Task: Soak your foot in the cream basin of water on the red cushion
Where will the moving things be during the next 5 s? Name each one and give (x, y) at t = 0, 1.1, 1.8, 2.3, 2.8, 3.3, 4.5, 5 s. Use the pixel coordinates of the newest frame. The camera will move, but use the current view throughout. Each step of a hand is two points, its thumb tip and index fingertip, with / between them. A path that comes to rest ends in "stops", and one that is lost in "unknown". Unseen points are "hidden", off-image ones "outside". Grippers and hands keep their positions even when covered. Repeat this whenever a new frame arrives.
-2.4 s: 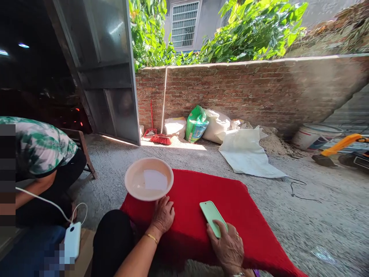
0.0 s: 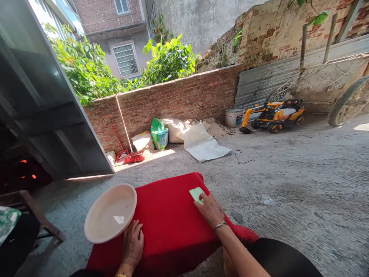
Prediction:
light green smartphone: (199, 197) (193, 197) (182, 199) (181, 205) (206, 201) (152, 208) (203, 196) (162, 201)
left hand: (139, 230)/(142, 224) (139, 230)/(143, 224) (140, 230)/(145, 224) (139, 230)/(144, 224) (141, 231)/(146, 224) (145, 234)/(150, 226) (148, 231)/(154, 225) (148, 234)/(153, 227)
right hand: (196, 200)/(198, 199) (185, 201)/(189, 197) (181, 204)/(183, 202) (180, 211)/(181, 209) (201, 204)/(203, 203) (151, 215)/(152, 211) (194, 203)/(200, 203) (160, 207)/(162, 204)

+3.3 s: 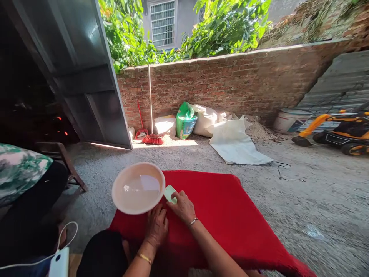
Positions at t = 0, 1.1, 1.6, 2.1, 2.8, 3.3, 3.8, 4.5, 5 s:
light green smartphone: (172, 195) (241, 206) (183, 192) (192, 191) (191, 189) (185, 188) (182, 190) (195, 188) (192, 189)
right hand: (170, 202)/(171, 198) (227, 209)/(231, 210) (180, 197)/(182, 195) (187, 195)/(188, 192) (186, 194)/(187, 190) stops

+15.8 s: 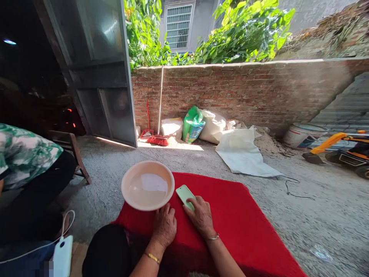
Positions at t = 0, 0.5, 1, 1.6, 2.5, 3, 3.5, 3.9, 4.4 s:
light green smartphone: (187, 198) (193, 197) (203, 198) (238, 208) (251, 218) (179, 192) (247, 204) (223, 214) (246, 224)
right hand: (186, 203)/(188, 201) (191, 203)/(192, 200) (197, 200)/(201, 199) (229, 207)/(234, 208) (242, 216)/(245, 218) (176, 198)/(178, 194) (240, 204)/(244, 206) (218, 220)/(220, 218) (241, 225)/(241, 225)

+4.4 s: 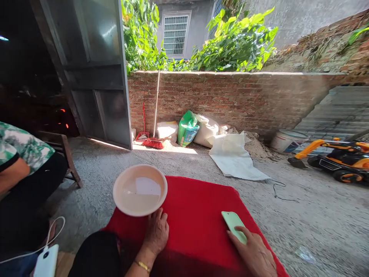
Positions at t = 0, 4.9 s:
left hand: (162, 221)/(167, 217) (178, 226)/(176, 214)

